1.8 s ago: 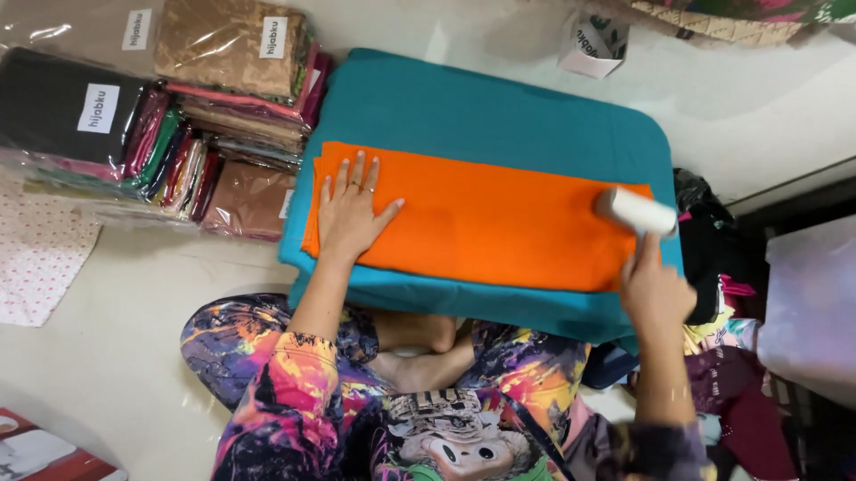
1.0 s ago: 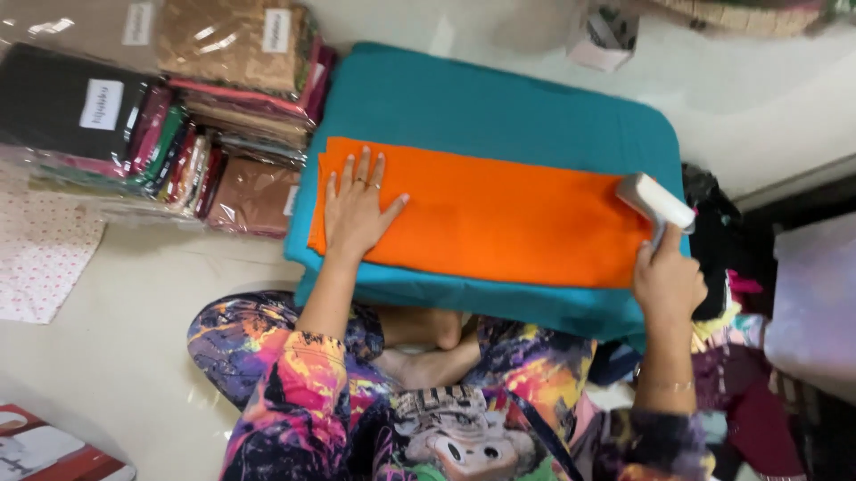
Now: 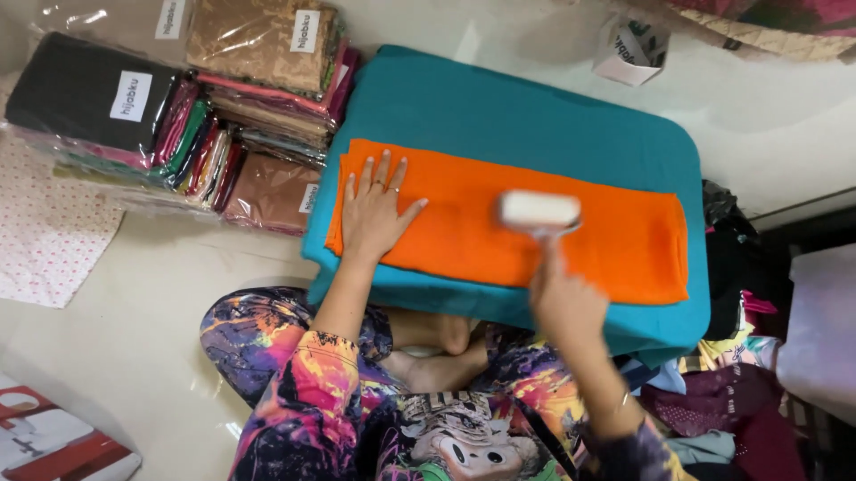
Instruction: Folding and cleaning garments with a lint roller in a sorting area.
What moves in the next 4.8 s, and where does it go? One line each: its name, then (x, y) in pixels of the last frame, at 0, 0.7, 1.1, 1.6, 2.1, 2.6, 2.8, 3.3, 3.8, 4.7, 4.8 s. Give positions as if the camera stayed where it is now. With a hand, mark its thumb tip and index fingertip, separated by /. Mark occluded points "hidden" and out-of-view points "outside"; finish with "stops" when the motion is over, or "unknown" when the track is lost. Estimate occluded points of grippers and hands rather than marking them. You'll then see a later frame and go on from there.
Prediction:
orange cloth: (508, 227) (508, 227) (508, 227) (508, 227) (519, 232) (513, 227) (536, 195) (511, 199) (507, 209) (501, 204) (501, 204)
lint roller with gray handle: (546, 234) (691, 232) (695, 253) outside outside stops
left hand: (426, 199)/(402, 161) (419, 200)/(397, 160) (418, 204)/(394, 163) (418, 189)/(400, 140) (385, 165)/(385, 148) (378, 151)/(377, 142) (366, 115)/(375, 105) (383, 250)/(373, 236) (360, 241)/(358, 237) (457, 193)/(453, 161) (436, 190)/(431, 157)
right hand: (540, 274)/(550, 236) (669, 263)/(688, 237) (676, 284)/(700, 254) outside (713, 195)/(711, 165) (676, 218)/(678, 203) (763, 201)/(766, 183) (692, 286)/(688, 271) (688, 280)/(685, 262) (499, 207)/(506, 174) (544, 199)/(557, 172)

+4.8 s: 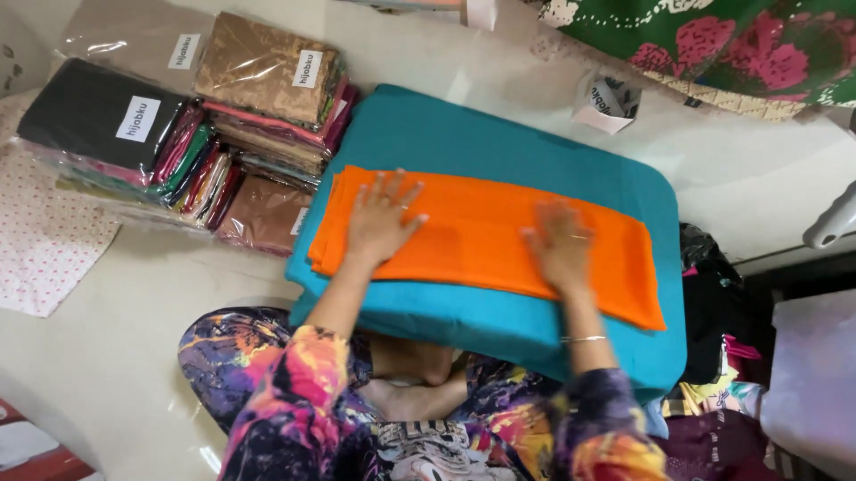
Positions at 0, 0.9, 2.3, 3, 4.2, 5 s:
lint roller with gray handle: (840, 214) (840, 214) hidden (388, 259) (635, 300) (844, 235)
left hand: (424, 218)/(420, 187) (409, 211)/(398, 182) (330, 190)/(341, 160) (342, 194)/(341, 157) (408, 223)/(384, 179) (403, 221)/(381, 178)
right hand: (527, 232)/(539, 207) (639, 242)/(643, 218) (798, 228)/(788, 223) (412, 304)/(406, 258) (627, 334)/(644, 307) (823, 296)/outside

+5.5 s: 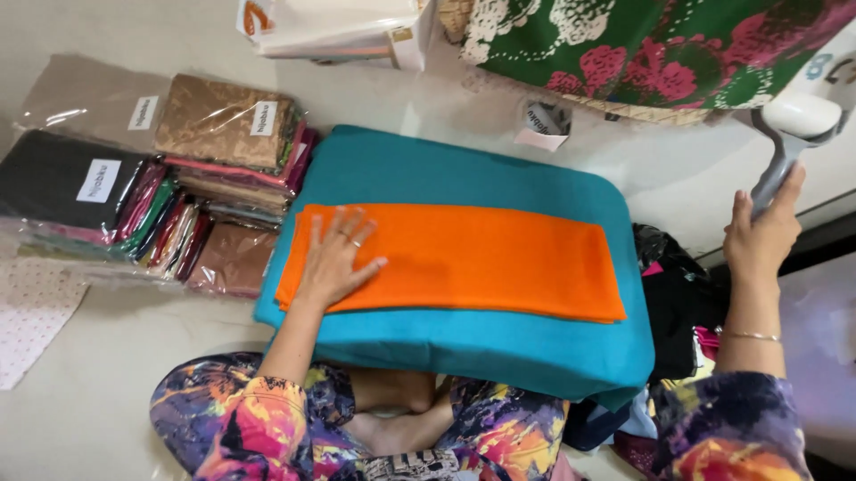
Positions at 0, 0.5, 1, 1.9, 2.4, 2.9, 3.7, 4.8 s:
orange cloth: (452, 259) (452, 257) (456, 251) (482, 297) (484, 295) (407, 274) (395, 260) (405, 249)
lint roller with gray handle: (790, 147) (775, 159) stops
left hand: (382, 266)/(371, 225) (305, 296)/(315, 283) (297, 256)/(300, 242) (387, 220)/(381, 203) (489, 312)/(485, 263) (367, 226)/(378, 225) (324, 257)/(312, 221) (346, 244)/(327, 216)
right hand: (748, 198)/(802, 165) (579, 331)/(572, 296) (595, 310)/(591, 292) (656, 292)/(644, 298) (632, 336)/(634, 325) (440, 283)/(441, 230) (407, 365)/(401, 307) (392, 202)/(399, 191)

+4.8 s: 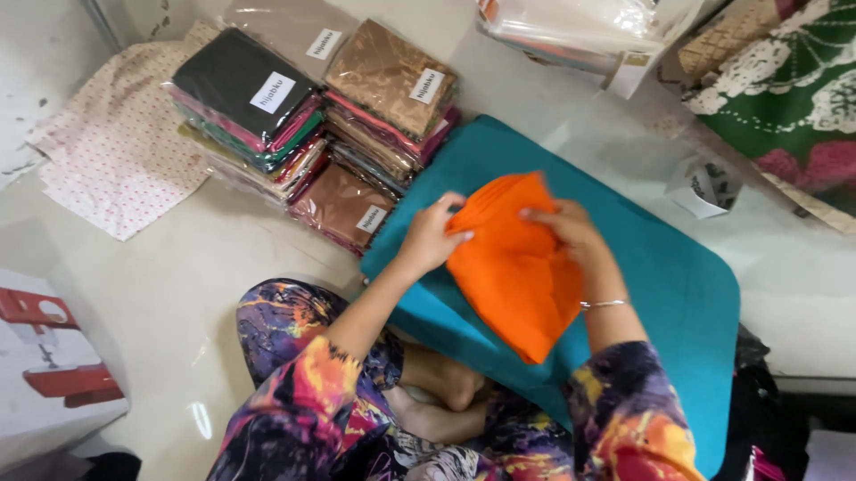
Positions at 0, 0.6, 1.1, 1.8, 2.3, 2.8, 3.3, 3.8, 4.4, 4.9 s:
orange cloth: (516, 265) (548, 303) (546, 277) (538, 271) (539, 268) (527, 267) (585, 297) (611, 332) stops
lint roller with gray handle: outside outside outside outside outside outside outside outside (816, 349) (681, 357)
left hand: (471, 240)/(464, 207) (500, 329)/(508, 322) (517, 265)/(510, 270) (495, 243)/(485, 233) (527, 270)/(527, 239) (508, 245)/(507, 217) (566, 281)/(572, 252) (589, 310)/(597, 285) (580, 290)/(582, 259) (567, 273)/(568, 251)
right hand: (525, 216)/(531, 207) (600, 378)/(608, 356) (590, 321)/(583, 320) (588, 258)/(587, 263) (594, 264)/(614, 238) (547, 255)/(563, 233) (635, 313)/(641, 295) outside outside (684, 420)/(707, 407)

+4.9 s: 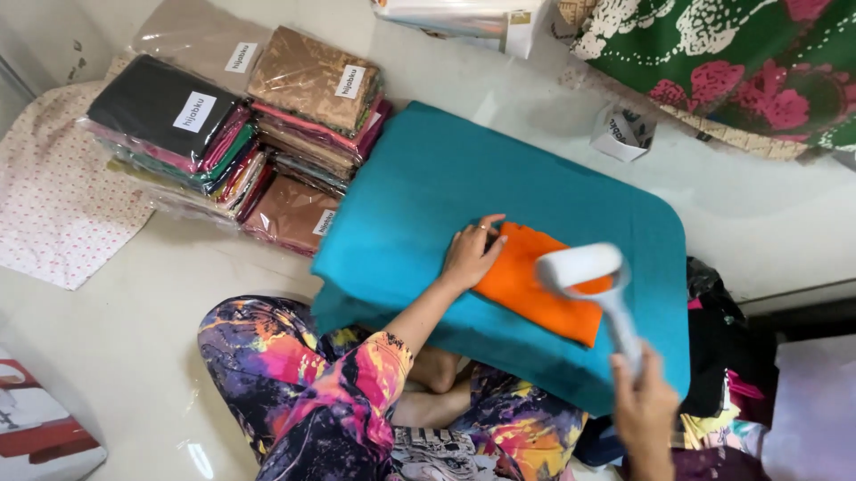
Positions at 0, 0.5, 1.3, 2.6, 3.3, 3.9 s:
lint roller with gray handle: (605, 297) (561, 308) (552, 296) (593, 319) (599, 308) (598, 294)
left hand: (501, 238)/(500, 217) (517, 228)/(507, 208) (514, 230)/(510, 217) (528, 276)/(530, 244) stops
right hand: (621, 355)/(641, 340) (568, 366)/(588, 330) (550, 350)/(571, 313) (584, 374)/(614, 337) (593, 348)/(617, 326) (592, 338)/(616, 311)

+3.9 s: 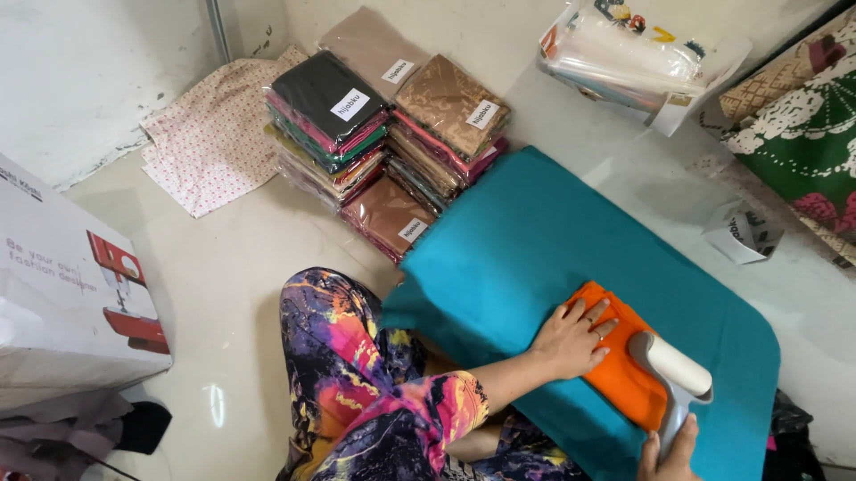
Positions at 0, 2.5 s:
right hand: (657, 440)/(693, 421) outside

